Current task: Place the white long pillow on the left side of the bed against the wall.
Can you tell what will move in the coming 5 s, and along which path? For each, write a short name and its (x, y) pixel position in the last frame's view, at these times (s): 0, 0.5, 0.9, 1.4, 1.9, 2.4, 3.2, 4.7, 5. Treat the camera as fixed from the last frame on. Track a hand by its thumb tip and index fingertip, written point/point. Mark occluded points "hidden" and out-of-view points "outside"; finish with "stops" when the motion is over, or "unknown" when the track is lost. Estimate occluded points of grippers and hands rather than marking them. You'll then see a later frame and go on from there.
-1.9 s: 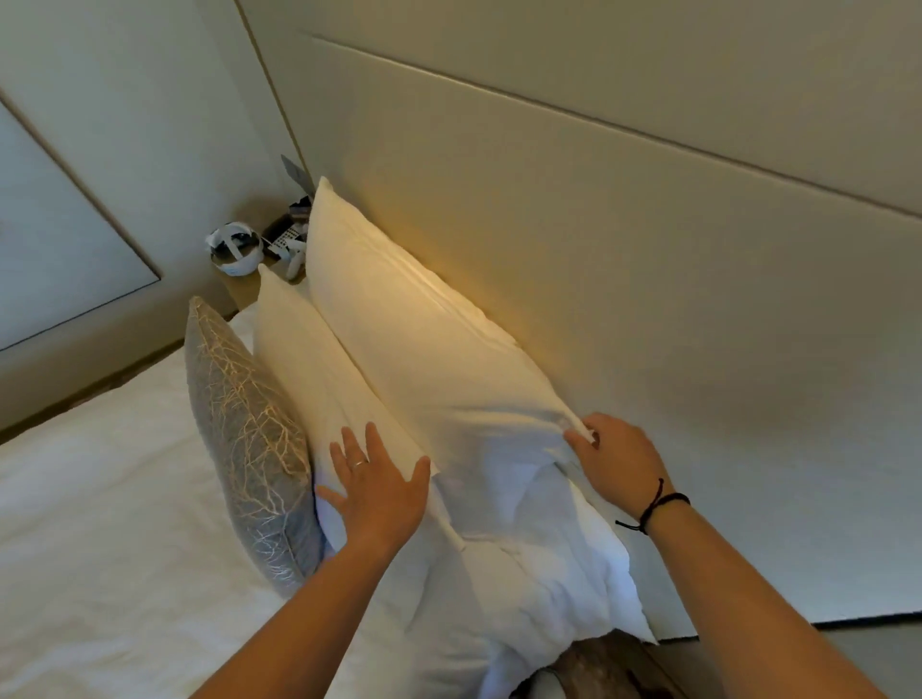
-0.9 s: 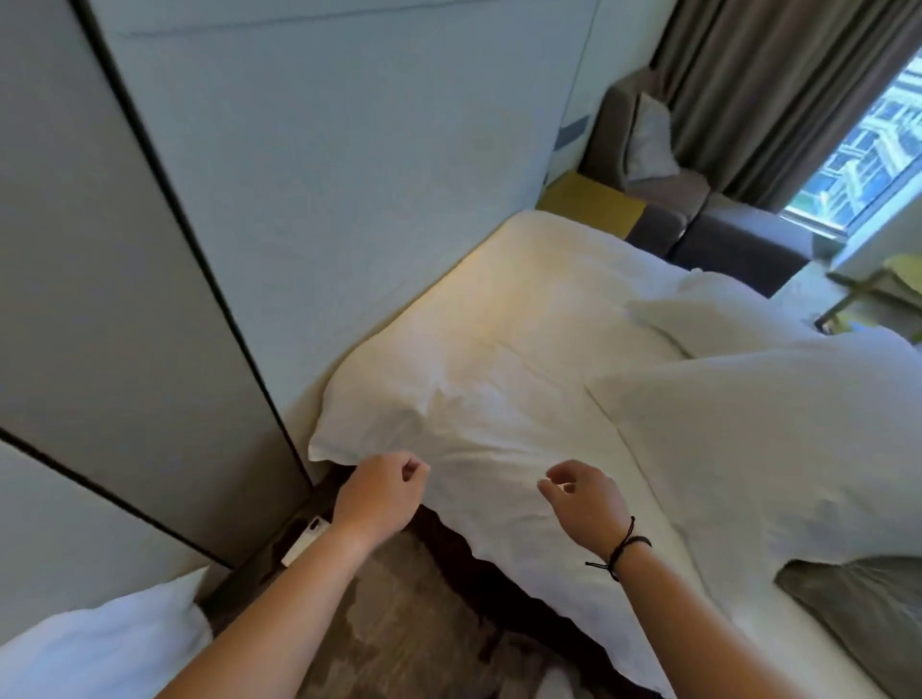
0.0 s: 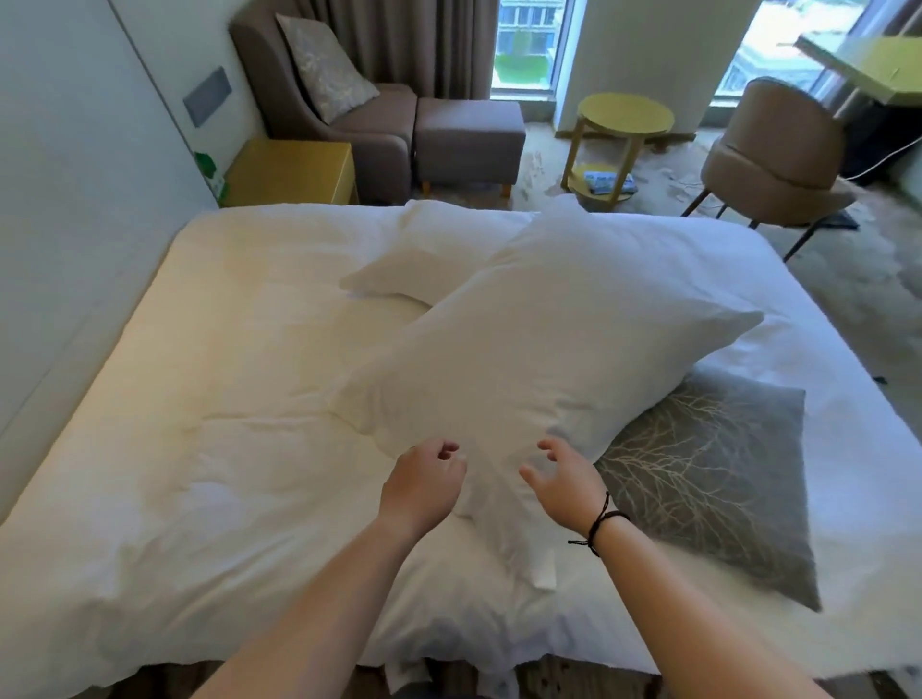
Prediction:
large white pillow: (540, 360) (540, 360) (540, 360) (573, 350) (574, 351) (590, 384) (577, 389) (293, 394) (269, 373)
left hand: (462, 452)/(460, 449) (455, 417)/(453, 409) (426, 345)/(418, 342) (426, 323)/(420, 333) (455, 328)/(454, 342) (477, 357)/(455, 352) (442, 346)/(425, 365) (99, 362)/(67, 373) (43, 312)/(33, 338)
right hand: (519, 466)/(537, 444) (526, 404)/(517, 384) (491, 328)/(491, 308) (495, 322)/(497, 299) (513, 304)/(520, 308) (523, 328)/(549, 333) (531, 309)/(551, 318) (271, 320)/(283, 336) (235, 276)/(246, 288)

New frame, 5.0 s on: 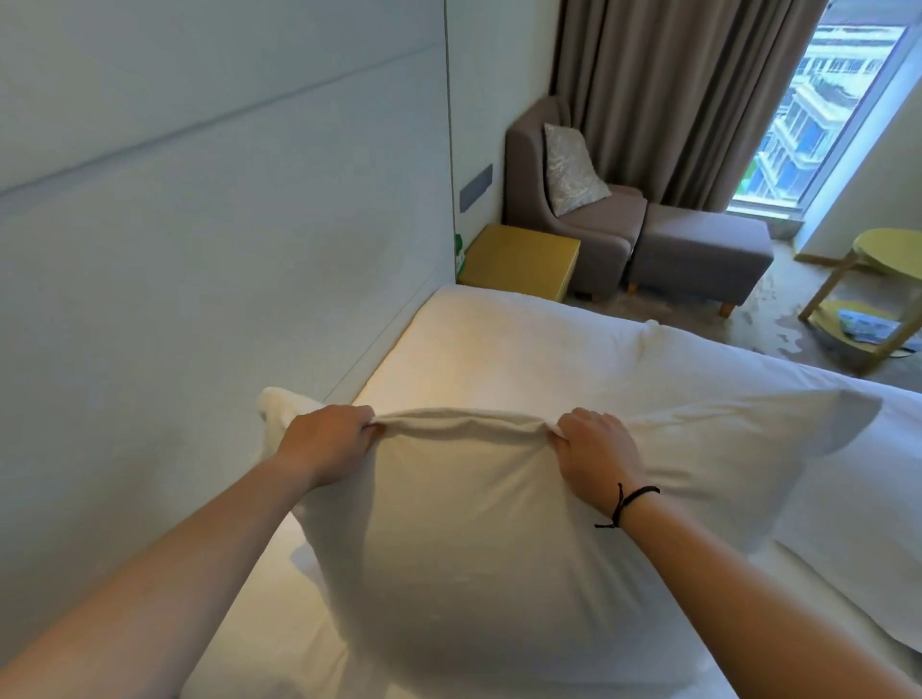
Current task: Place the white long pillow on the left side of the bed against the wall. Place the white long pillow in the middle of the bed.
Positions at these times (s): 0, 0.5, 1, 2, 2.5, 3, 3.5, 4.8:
large white pillow: (533, 526) (353, 382) (324, 363) (302, 379) (289, 378) (328, 408) stops
smaller white long pillow: (807, 447) (807, 447) (807, 447) (807, 447) (807, 447) (807, 447) (807, 447) (762, 494)
left hand: (382, 420)/(364, 441) (269, 309)/(255, 328) (251, 403)/(240, 404) (224, 397)/(203, 415) (302, 407)/(291, 382) (521, 486)/(520, 478) (717, 515)/(713, 506) (672, 549)/(656, 547)
right hand: (557, 431)/(568, 451) (397, 227)/(395, 226) (323, 406)/(363, 381) (310, 436)/(349, 428) (321, 436)/(356, 415) (625, 566)/(643, 563) (858, 623)/(895, 624) (687, 591)/(690, 598)

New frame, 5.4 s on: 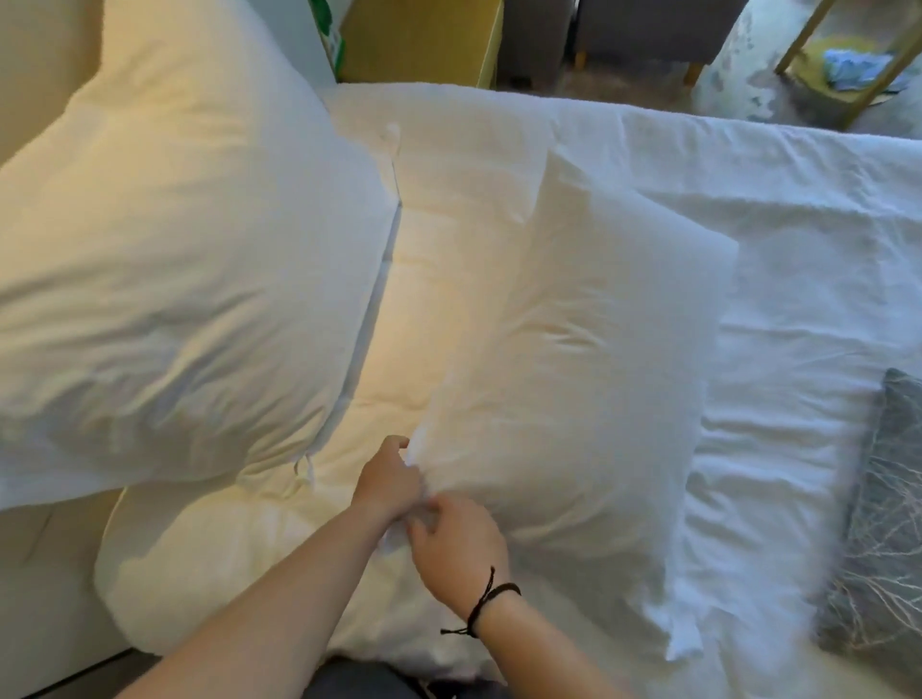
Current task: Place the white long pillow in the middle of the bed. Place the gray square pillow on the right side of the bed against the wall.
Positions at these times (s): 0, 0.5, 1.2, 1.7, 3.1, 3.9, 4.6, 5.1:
smaller white long pillow: (576, 389) (579, 396) (607, 398) (481, 336) (361, 313) stops
gray square pillow with branch pattern: (879, 526) (879, 526) (879, 526) (879, 526) (879, 526) outside outside (724, 395)
left hand: (413, 471)/(413, 445) (376, 464)/(383, 447) (494, 394)/(473, 429) (313, 252)/(285, 318) (527, 486)/(522, 456) (779, 555)/(762, 535) (895, 584)/(829, 524) (861, 513)/(711, 356)
right hand: (413, 516)/(420, 511) (446, 381)/(468, 362) (543, 340)/(557, 345) (441, 173)/(454, 195) (667, 538)/(714, 508) (823, 589)/outside outside outside

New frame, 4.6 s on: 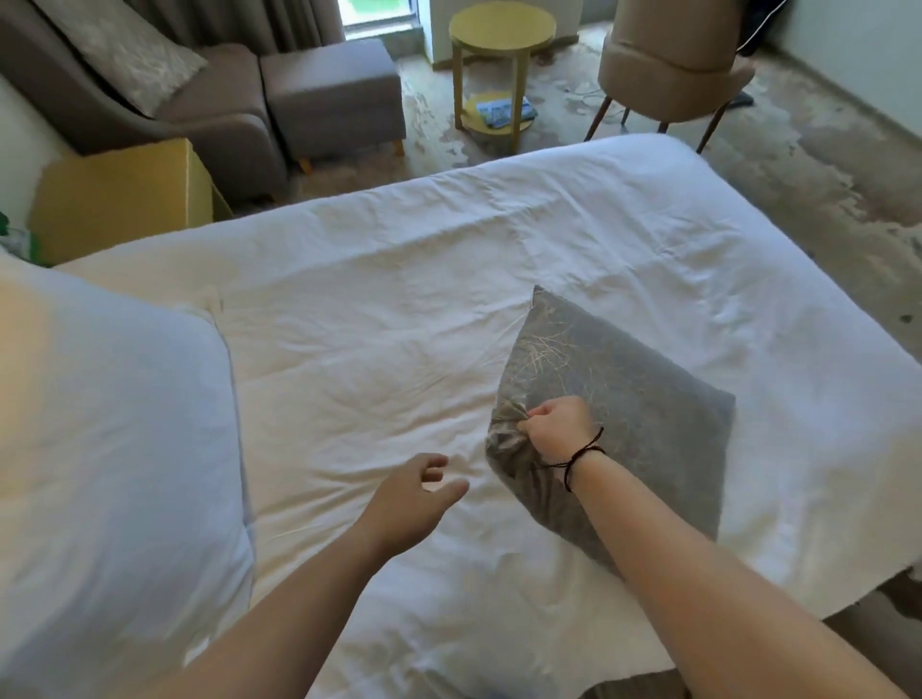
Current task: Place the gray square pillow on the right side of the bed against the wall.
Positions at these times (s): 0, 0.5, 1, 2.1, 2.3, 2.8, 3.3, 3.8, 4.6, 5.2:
smaller white long pillow: (108, 468) (108, 468) (108, 468) (108, 468) (107, 457) (53, 514) outside stops
gray square pillow with branch pattern: (612, 432) (294, 416) (224, 382) (157, 400) (158, 392) (168, 383) stops
left hand: (468, 478)/(450, 456) (275, 469)/(200, 407) (83, 446)/(82, 458) outside outside outside outside outside outside outside
right hand: (521, 430)/(520, 426) (292, 263)/(284, 258) (115, 165)/(111, 161) outside/(54, 450) outside/(42, 451) outside outside outside outside outside

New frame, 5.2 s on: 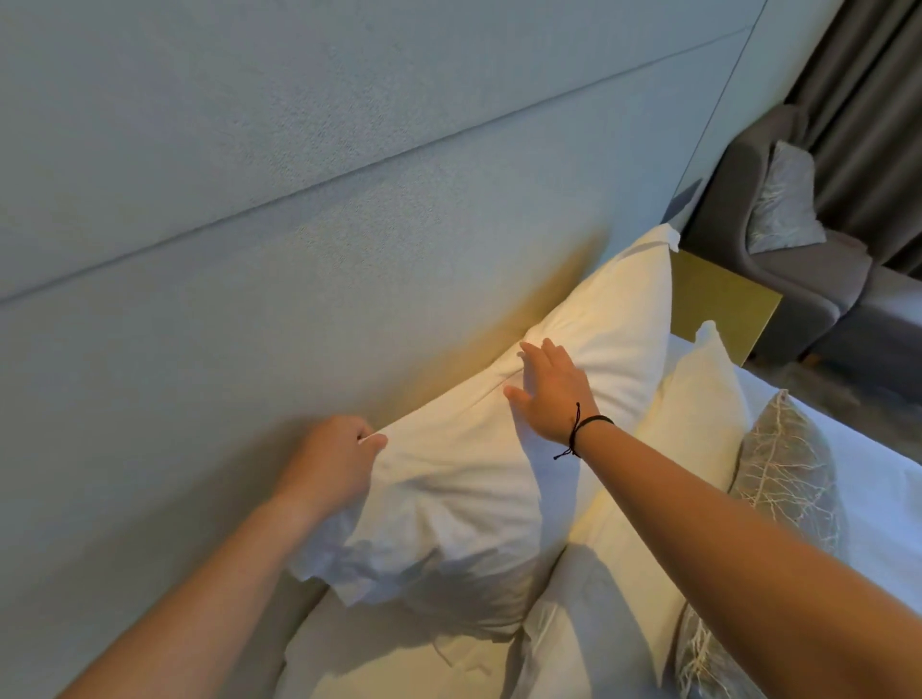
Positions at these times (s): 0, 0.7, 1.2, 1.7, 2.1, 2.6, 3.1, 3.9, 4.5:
large white pillow: (504, 447) (543, 418) (548, 395) (553, 385) (540, 383) (493, 425) stops
smaller white long pillow: (641, 526) (641, 526) (641, 526) (641, 526) (641, 526) (659, 509) (646, 551) (623, 552) (633, 544)
left hand: (378, 435)/(363, 461) (553, 339)/(537, 320) (578, 276)/(577, 277) (648, 247)/(653, 230) (638, 233)/(632, 211) (637, 518)/(633, 516) (603, 604)/(580, 602) (541, 596)/(527, 608) (626, 495)/(617, 472)
right hand: (509, 383)/(523, 345) (618, 388)/(652, 374) (626, 339)/(654, 331) (621, 374)/(642, 350) (611, 398)/(633, 370) (643, 517)/(623, 500) (645, 499)/(664, 508) (623, 512)/(644, 478) (698, 538)/(735, 493)

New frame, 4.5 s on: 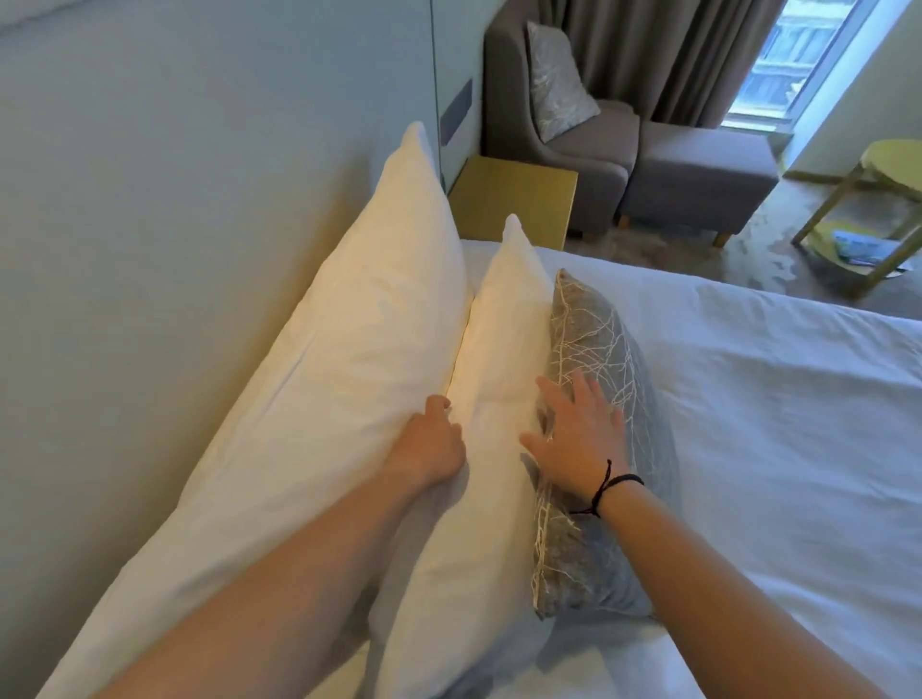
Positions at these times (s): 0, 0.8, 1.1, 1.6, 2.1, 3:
smaller white long pillow: (483, 461) (485, 426) (462, 409) (462, 409) (462, 409) (458, 493)
gray square pillow with branch pattern: (605, 440) (587, 460) (591, 477) (541, 446) (557, 424) (566, 409)
left hand: (454, 423)/(444, 403) (540, 342)/(511, 342) (594, 437)/(558, 454) (543, 389)/(508, 413) (466, 505)/(431, 452) (370, 673)/outside
right hand: (522, 432)/(541, 376) (577, 442)/(611, 404) (643, 443)/(665, 441) (581, 417)/(584, 423) (589, 437)/(607, 431) (481, 531)/(546, 451)

